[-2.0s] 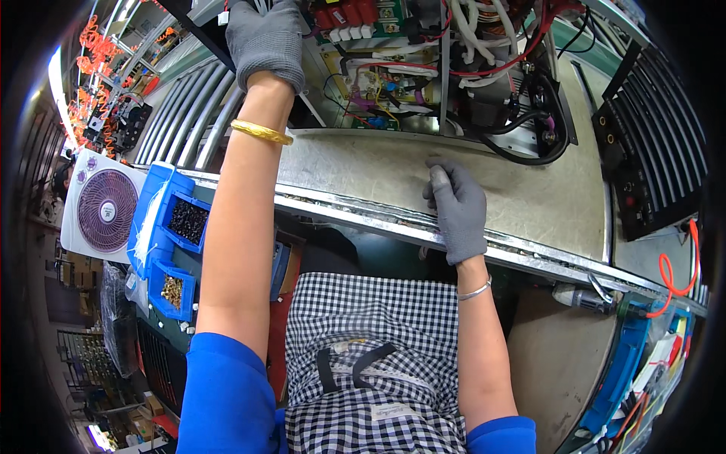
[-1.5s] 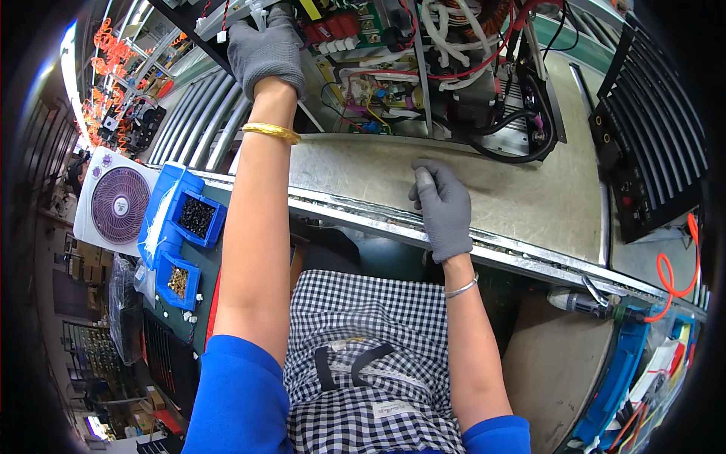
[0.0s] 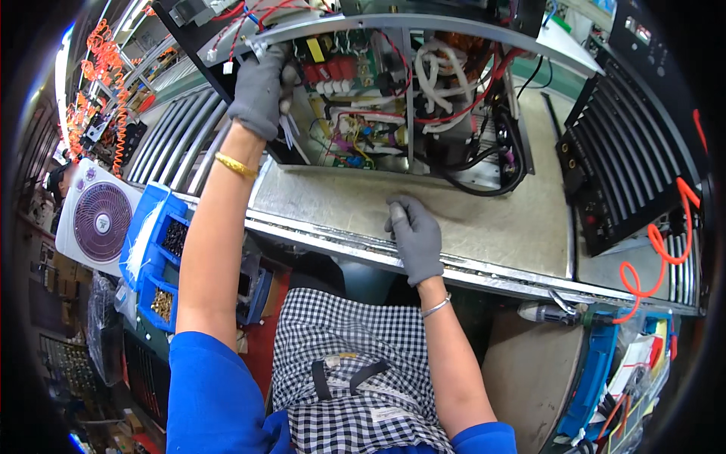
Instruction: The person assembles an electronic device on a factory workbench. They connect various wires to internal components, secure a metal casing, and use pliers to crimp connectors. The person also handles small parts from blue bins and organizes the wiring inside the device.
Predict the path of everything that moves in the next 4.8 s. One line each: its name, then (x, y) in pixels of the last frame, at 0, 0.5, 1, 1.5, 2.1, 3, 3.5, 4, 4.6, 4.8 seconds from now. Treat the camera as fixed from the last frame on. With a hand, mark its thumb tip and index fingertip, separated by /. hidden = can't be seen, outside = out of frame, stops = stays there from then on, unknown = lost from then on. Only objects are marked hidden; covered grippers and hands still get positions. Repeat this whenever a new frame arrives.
bundle of white cable ties: (284, 119) (387, 143) (391, 153) (243, 76) outside (335, 283) (385, 238) (374, 112) (386, 108) (386, 110)
single white cable tie: hidden hidden hidden hidden hidden hidden hidden (459, 118) (415, 79) (401, 68)
left hand: (281, 45)/(289, 58) (391, 144)/(380, 105) (394, 152)/(391, 115) (229, 9)/(265, 12) outside (343, 299)/(356, 308) (395, 241)/(396, 235) (390, 112)/(394, 122) (404, 104)/(406, 125) (405, 103)/(410, 115)
right hand: (395, 208)/(391, 204) (403, 211)/(401, 209) (406, 215)/(405, 209) (403, 214)/(400, 210) (401, 215)/(399, 210) (342, 285)/(340, 269) (389, 228)/(393, 216) (497, 146)/(504, 132) (445, 97)/(449, 83) (427, 82)/(430, 66)

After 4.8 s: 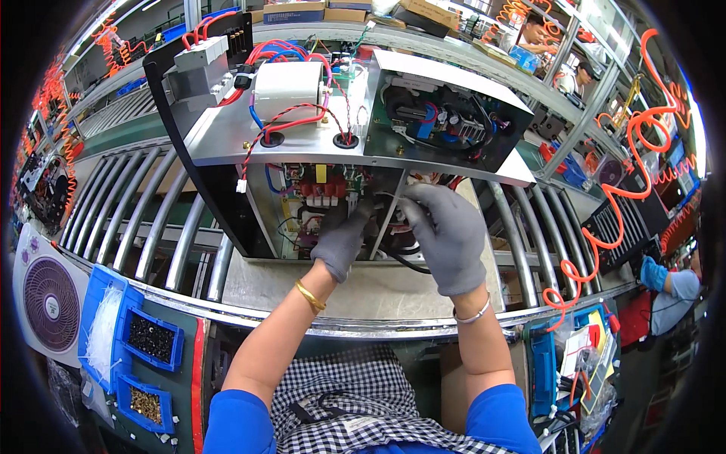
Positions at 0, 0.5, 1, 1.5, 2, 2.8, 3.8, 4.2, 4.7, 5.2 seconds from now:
bundle of white cable ties: (349, 209) (337, 209) (355, 272) (364, 272) (350, 276) hidden hidden hidden (188, 200) (216, 189)
single white cable tie: (388, 195) (385, 212) (376, 219) (375, 214) (367, 217) (356, 220) (349, 225) (376, 249) (217, 216) (217, 216)
left hand: (368, 204)/(370, 212) (358, 210)/(358, 220) (361, 210)/(372, 210) (364, 208)/(372, 213) (358, 220)/(364, 224) (349, 211)/(354, 197) (355, 198)/(356, 213) (346, 210)/(344, 222) (212, 185)/(183, 158) (216, 179)/(180, 144)
right hand: (409, 208)/(414, 196) (393, 222)/(398, 217) (385, 233)/(390, 226) (379, 226)/(389, 221) (379, 228)/(384, 221) (382, 219)/(380, 217) (374, 223)/(365, 220) (427, 236)/(427, 230) (462, 243)/(465, 237) (466, 239)/(463, 234)

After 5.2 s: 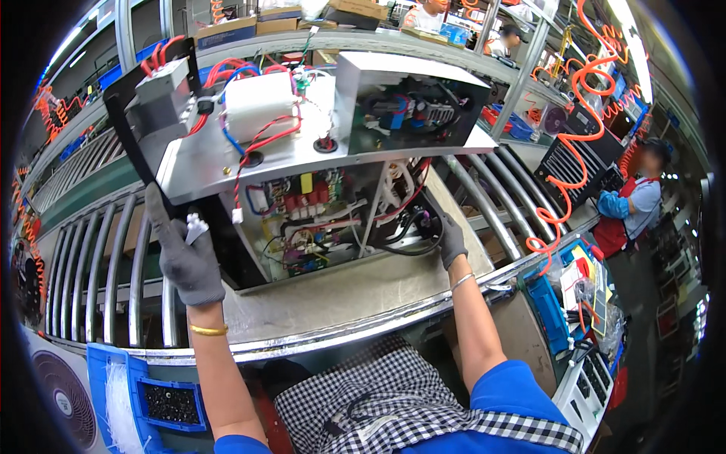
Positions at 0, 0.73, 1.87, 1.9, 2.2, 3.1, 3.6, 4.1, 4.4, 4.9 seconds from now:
open metal electronic device chassis: (318, 159) (298, 172) (266, 197) (265, 201) (220, 172) stops
bundle of white cable ties: (194, 229) (135, 209) (130, 241) (132, 258) (194, 352) (335, 377) (298, 403) outside hidden hidden
left hand: (190, 219)/(146, 190) (143, 203)/(111, 185) (138, 232)/(141, 220) (143, 252)/(146, 237) (189, 343)/(185, 308) (345, 364)/(355, 351) (296, 393)/(307, 370) outside unknown
right hand: (437, 214)/(432, 210) (417, 251)/(417, 246) (382, 320)/(378, 312) (382, 320)/(377, 314) (373, 316)/(367, 316) (344, 349)/(330, 334) (310, 361)/(296, 348) (280, 355)/(269, 345) (283, 338)/(277, 333) (288, 336)/(280, 331)

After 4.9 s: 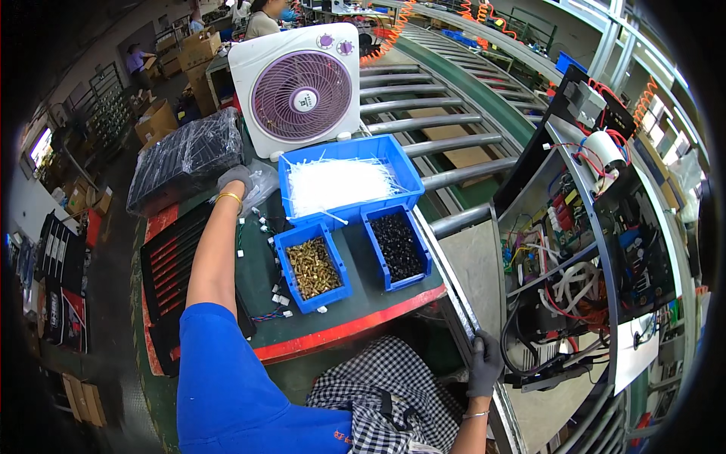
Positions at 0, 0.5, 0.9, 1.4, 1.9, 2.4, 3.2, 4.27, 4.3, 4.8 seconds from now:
bundle of white cable ties: (238, 156) (240, 162) (241, 155) (321, 150) (314, 131) (313, 129) (511, 348) (581, 366) (582, 366) (566, 375)
single white cable tie: hidden hidden hidden hidden hidden hidden (510, 372) (580, 368) (582, 368) (581, 376)
small clear plastic bag: (259, 182) (251, 181) (251, 190) (264, 210) stops
left hand: (244, 182)/(240, 179) (243, 169)/(236, 166) (234, 159)/(235, 151) (320, 153)/(317, 148) (318, 145)/(311, 140) (314, 144)/(306, 140) (520, 368)/(522, 367) (584, 376)/(574, 372) (585, 375)/(577, 369) (580, 380)/(575, 388)
right hand: (479, 342)/(480, 333) (478, 341)/(479, 333) (477, 342)/(479, 334) (476, 343)/(478, 335) (476, 344)/(477, 335) (473, 343)/(476, 334) (518, 389)/(513, 374) (584, 389)/(587, 383) (585, 386)/(589, 381) (579, 395)/(586, 389)

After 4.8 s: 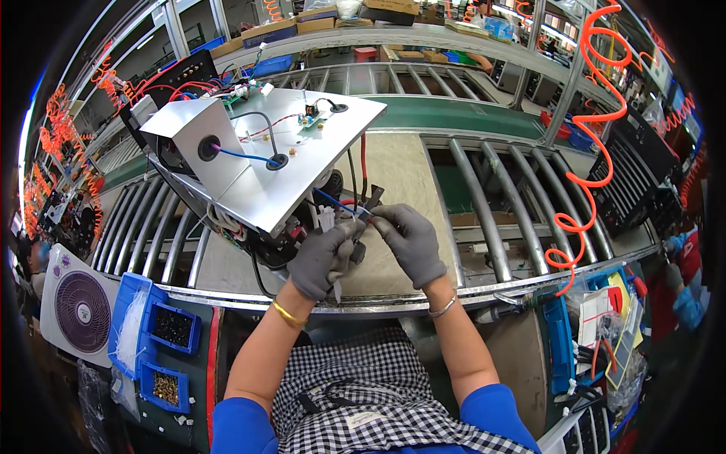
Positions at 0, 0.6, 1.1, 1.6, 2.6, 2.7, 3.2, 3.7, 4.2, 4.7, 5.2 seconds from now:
bundle of white cable ties: (330, 238) (334, 219) (342, 222) (346, 201) (325, 278) (300, 272) (316, 222) (324, 227) (321, 229) (314, 230) (320, 232)
single white cable tie: (363, 212) (363, 211) (361, 206) (374, 197) (379, 210) stops
single white cable tie: hidden hidden hidden hidden (356, 269) (390, 256) (398, 267) (347, 238) (349, 240) (361, 213) (342, 219)
left hand: (347, 222)/(361, 228) (358, 208)/(365, 222) (363, 218)/(363, 225) (369, 185)/(375, 193) (336, 278)/(341, 280) (320, 274)/(326, 269) (327, 233)/(315, 216) (342, 237)/(340, 222) (342, 237)/(342, 229) (335, 231)/(321, 221) (339, 232)/(328, 224)
right hand: (378, 223)/(377, 213) (374, 225)/(376, 218) (372, 225)/(373, 215) (394, 198)/(389, 195) (374, 261)/(366, 257) (396, 250)/(385, 247) (409, 257)/(396, 254) (349, 240)/(347, 233) (353, 228)/(349, 221) (387, 231)/(379, 219) (373, 230)/(366, 217)

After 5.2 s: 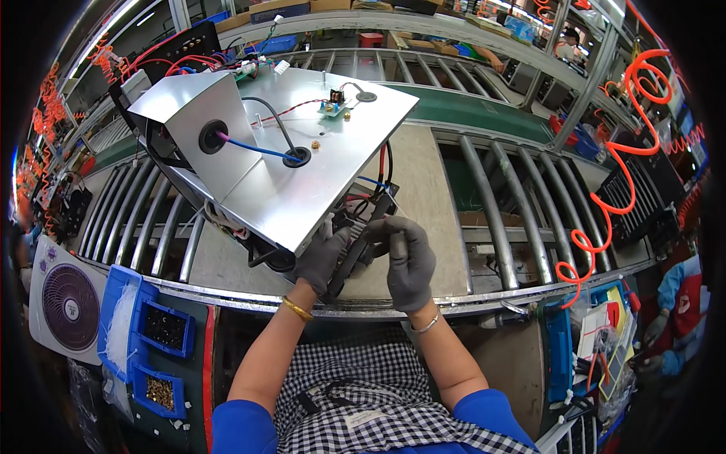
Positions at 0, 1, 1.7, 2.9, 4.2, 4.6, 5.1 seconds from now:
bundle of white cable ties: (328, 228) (318, 219) (319, 219) (323, 246) (328, 232) (333, 226) (337, 266)
single white cable tie: (361, 221) hidden hidden (340, 243) (339, 240) (347, 238) hidden
left hand: (349, 230)/(335, 219) (342, 229)/(336, 213) (340, 232)/(334, 219) (340, 241)/(346, 246) (340, 240)/(346, 240) (346, 242)/(352, 246) (326, 212)/(327, 210)
right hand: (394, 236)/(386, 221) (340, 224)/(332, 212) (341, 221)/(335, 209) (352, 243)/(351, 238) (343, 226)/(345, 213) (357, 231)/(357, 225) (350, 205)/(354, 200)

